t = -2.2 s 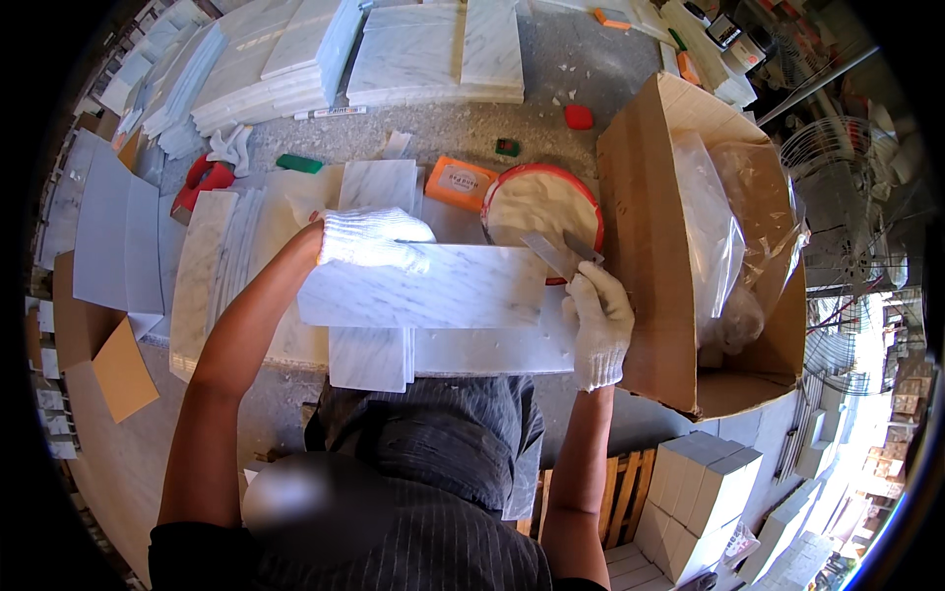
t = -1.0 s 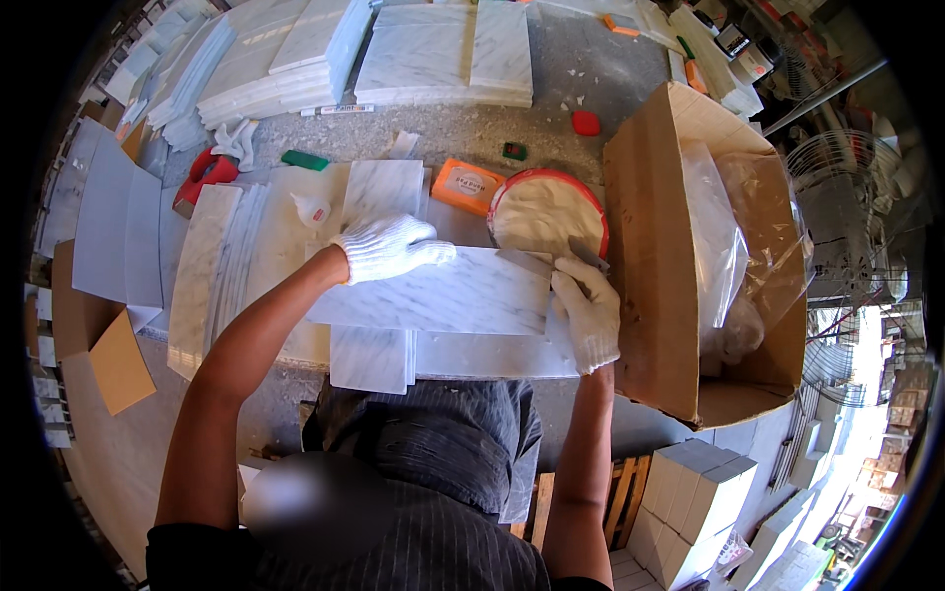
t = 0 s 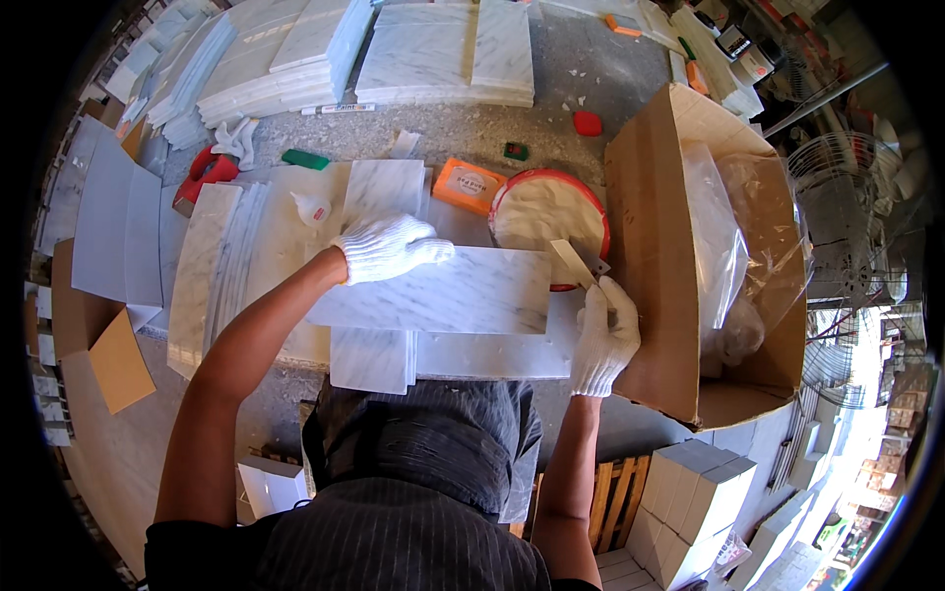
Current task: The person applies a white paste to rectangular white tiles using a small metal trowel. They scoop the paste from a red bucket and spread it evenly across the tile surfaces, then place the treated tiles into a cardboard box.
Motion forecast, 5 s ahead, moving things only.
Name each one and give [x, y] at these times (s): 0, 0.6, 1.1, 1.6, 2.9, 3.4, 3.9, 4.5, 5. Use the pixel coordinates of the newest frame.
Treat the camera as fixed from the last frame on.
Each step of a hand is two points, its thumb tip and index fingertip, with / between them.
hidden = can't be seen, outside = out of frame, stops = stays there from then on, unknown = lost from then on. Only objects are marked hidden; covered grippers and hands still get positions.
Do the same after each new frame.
white marble tile: [428, 290] [394, 332] [391, 343] [404, 338] [385, 346] stops
thin metal scraper blade: [574, 264] [573, 271] [579, 283] stops
small white glue bottle: [312, 210] [312, 210] [312, 210] [321, 202] [516, 331] [511, 328] [510, 328] [538, 322] [412, 222]
left hand: [447, 253]/[420, 259] [407, 289]/[387, 299] [413, 307]/[387, 309] [422, 300]/[405, 299] [404, 304]/[380, 314] stops
right hand: [592, 291]/[597, 280] [581, 297]/[599, 276] [361, 233]/[351, 187] [338, 216]/[329, 189] [535, 337]/[546, 310] [524, 335]/[537, 306] [523, 334]/[537, 305] [556, 328]/[561, 300] [414, 255]/[413, 227]

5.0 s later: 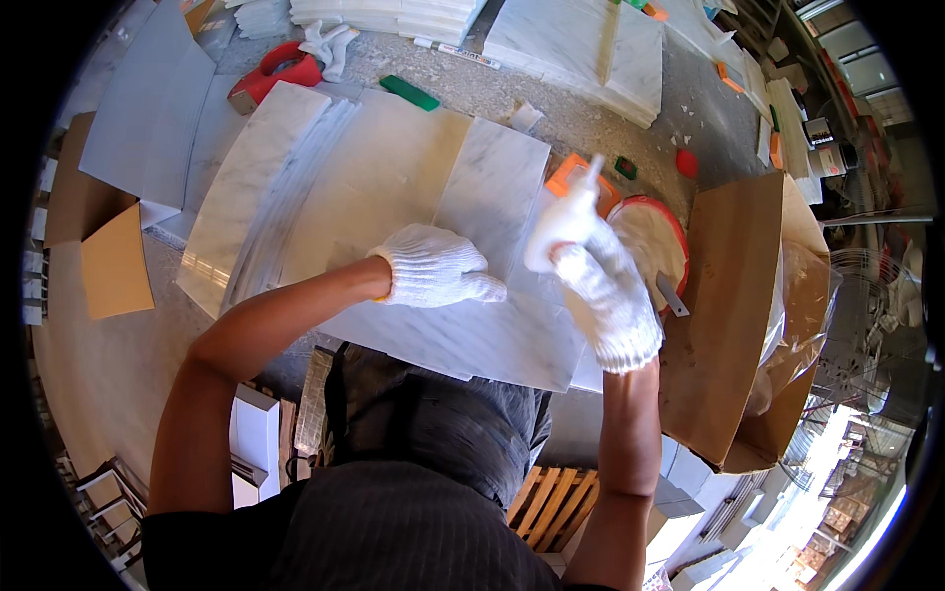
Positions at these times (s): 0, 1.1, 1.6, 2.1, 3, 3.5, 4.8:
white marble tile: [450, 328] [457, 325] [459, 325] [459, 316] [506, 298] stops
thin metal scraper blade: [652, 315] [652, 315] [652, 315] [652, 315] [633, 293] [622, 289] [618, 328]
small white glue bottle: [564, 222] [408, 138] stops
left hand: [495, 293]/[455, 288] [493, 294]/[455, 292] [483, 292]/[448, 290] [485, 283]/[453, 281] [532, 275]/[501, 257] [526, 280]/[493, 258] [523, 285]/[491, 262]
right hand: [557, 258]/[549, 222] [554, 164]/[593, 127] [649, 368]/[673, 353] [642, 336]/[668, 321] [648, 316]/[652, 306] [639, 307]/[642, 298] [645, 349]/[647, 337]

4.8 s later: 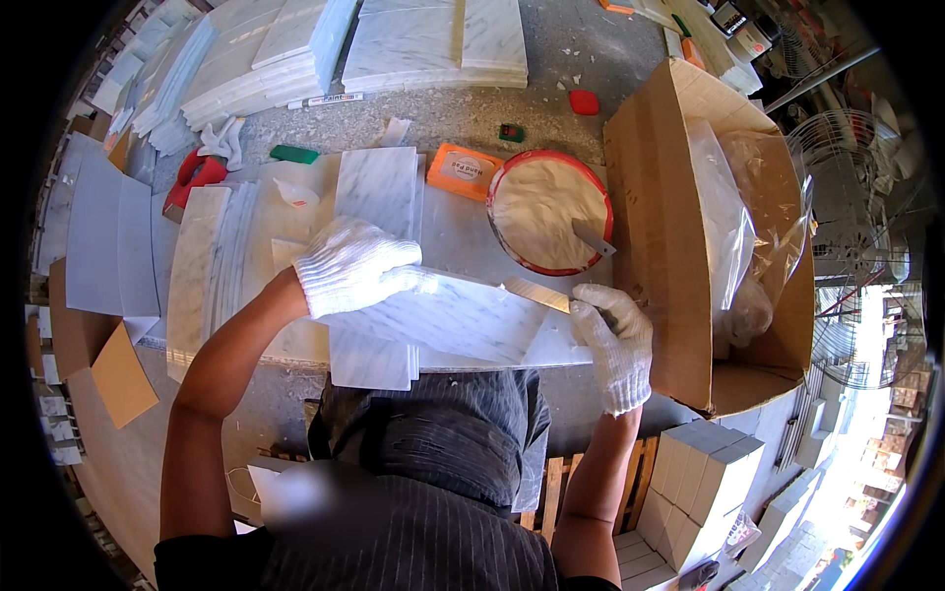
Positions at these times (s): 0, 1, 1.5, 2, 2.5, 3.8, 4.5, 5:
white marble tile: [411, 307] [409, 309] [402, 313] [399, 314] [396, 318] stops
thin metal scraper blade: [537, 294] [535, 293] [519, 287] [518, 288] [559, 267] [542, 262] stops
small white glue bottle: [297, 194] [297, 194] [297, 194] [297, 194] [297, 194] [304, 193] [535, 283] [517, 321]
left hand: [423, 284]/[393, 273] [423, 283]/[392, 272] [414, 281]/[389, 281] [411, 279]/[387, 282] [404, 283]/[382, 288] [422, 285]/[422, 258] [417, 290]/[390, 286] [411, 286]/[386, 284]
right hand: [578, 305]/[579, 293] [575, 310]/[579, 294] [560, 300]/[558, 287] [556, 297]/[553, 285] [587, 286]/[587, 275] [313, 213]/[316, 180] [539, 314]/[563, 265] [529, 338]/[543, 300]

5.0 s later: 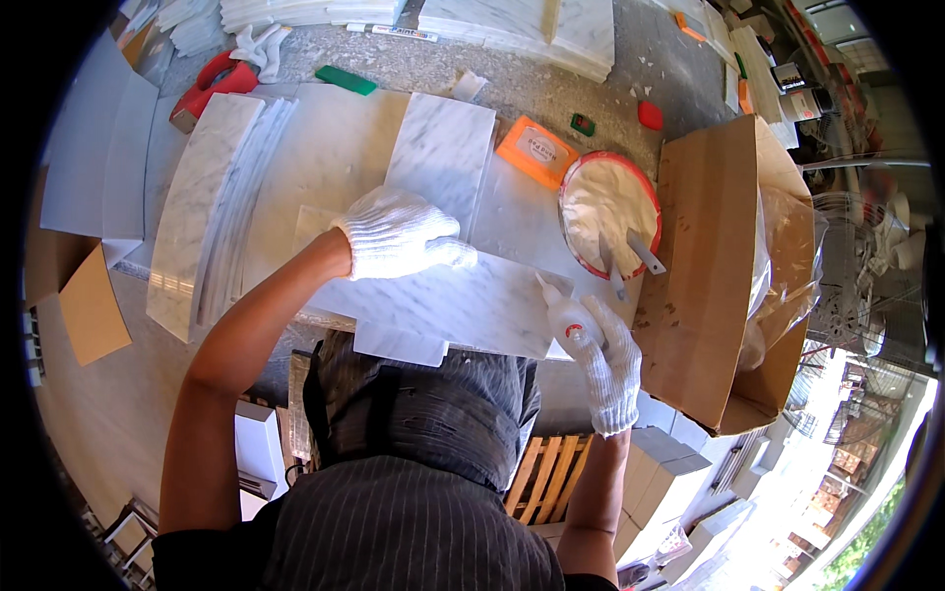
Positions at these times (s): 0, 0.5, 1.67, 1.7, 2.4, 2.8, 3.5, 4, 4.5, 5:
white marble tile: [431, 293] [431, 292] [430, 293] [430, 293] [430, 291] [428, 293] [428, 294] [434, 291] [506, 247] [492, 231]
small white glue bottle: [570, 318] [567, 313] [569, 311] [569, 311] [452, 135] [344, 128] stops
left hand: [461, 258]/[428, 248] [464, 258]/[428, 250] [461, 258]/[429, 249] [462, 258]/[429, 249] [470, 260]/[439, 249] [472, 260]/[468, 236] [471, 267]/[431, 256] [458, 258]/[423, 255] [525, 243]/[506, 295] [498, 220]/[509, 284]
right hand: [572, 335]/[587, 299] [571, 326]/[584, 294] [576, 324]/[586, 292] [578, 324]/[588, 291] [452, 173]/[455, 145] [350, 145]/[349, 124] [435, 118]/[475, 46] [616, 337]/[643, 322] [610, 288]/[626, 274] [615, 284]/[622, 278]

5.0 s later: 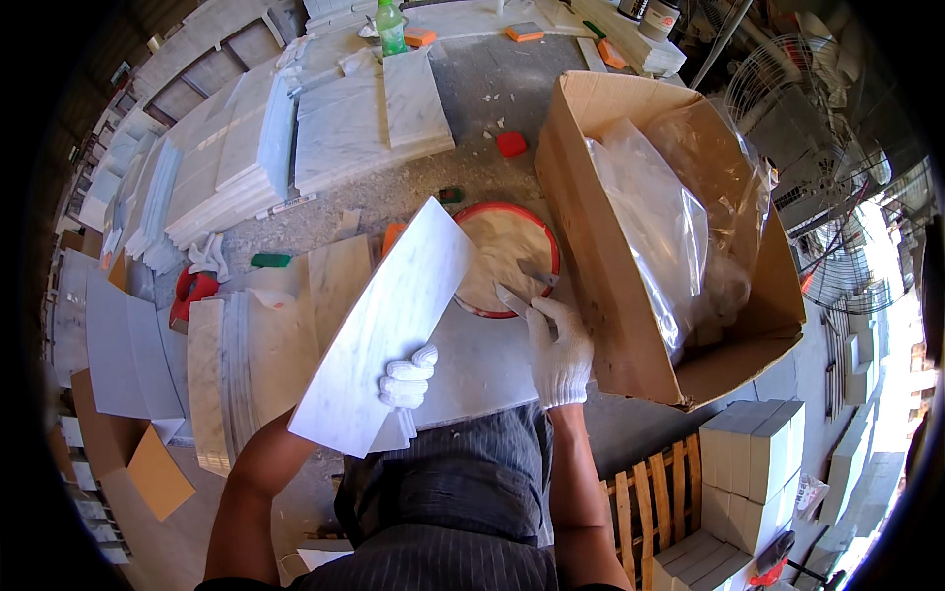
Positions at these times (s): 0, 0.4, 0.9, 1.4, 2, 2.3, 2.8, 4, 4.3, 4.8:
white marble tile: [384, 328] [387, 321] [398, 343] [402, 353] [411, 320] [420, 365] [372, 399] [367, 387] stops
thin metal scraper blade: [514, 301] [502, 280] [520, 300] [499, 301] [584, 292] [619, 313] [504, 346] [401, 376] stops
left hand: [388, 317]/[416, 361] [393, 313]/[425, 356] [382, 301]/[379, 332] [406, 311]/[378, 332] [410, 323]/[425, 364] [421, 324]/[423, 353] [388, 371]/[355, 368] [379, 364]/[377, 351] stops
right hand: [537, 313]/[543, 303] [531, 302]/[538, 291] [545, 311]/[548, 302] [539, 309]/[542, 295] [612, 327]/[612, 302] [617, 351]/[607, 324] [510, 374]/[505, 368] [449, 363]/[437, 354] stops

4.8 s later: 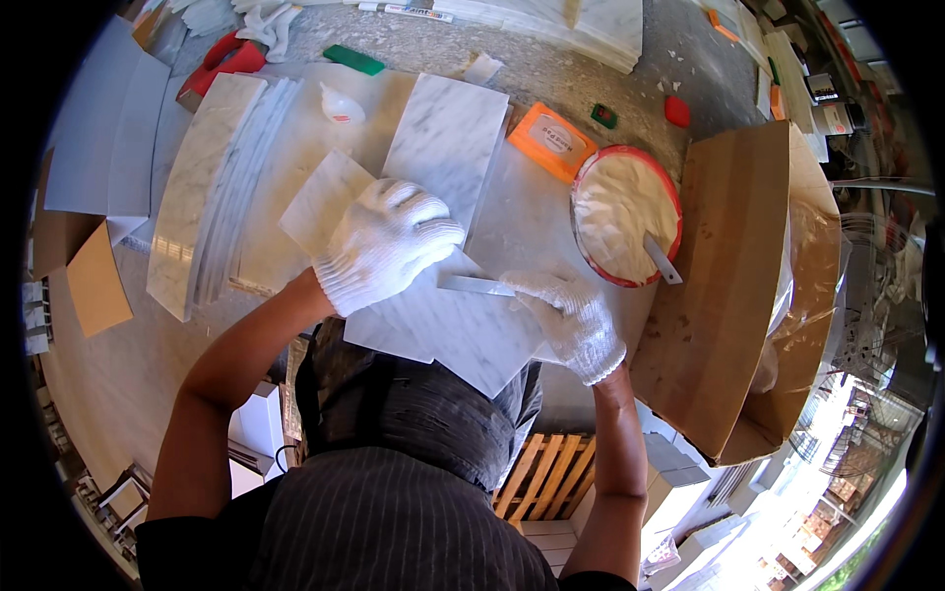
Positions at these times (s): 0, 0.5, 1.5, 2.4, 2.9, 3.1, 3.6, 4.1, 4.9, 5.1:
white marble tile: [411, 276] [408, 275] [411, 276] [416, 279] [419, 281] [423, 282] [422, 276] [435, 284] [402, 278] [395, 284]
thin metal scraper blade: [477, 285] [468, 286] [479, 302] [488, 307] [549, 318] [622, 350] [613, 367] [468, 367] [471, 306] [444, 336]
left hand: [440, 251]/[447, 237] [438, 250]/[448, 237] [445, 244]/[449, 234] [443, 245]/[449, 232] [441, 242]/[447, 227] [448, 258]/[457, 234] [493, 406]/[513, 382] [413, 304]/[462, 223] [384, 287]/[386, 256] [387, 296]/[391, 264]
right hand: [522, 300]/[509, 281] [524, 306]/[503, 277] [525, 316]/[509, 292] [525, 332]/[514, 290] [585, 342]/[582, 314] [605, 375]/[608, 346] [588, 383]/[577, 371] [494, 380]/[496, 370] [532, 327]/[513, 294] [510, 332]/[478, 311]

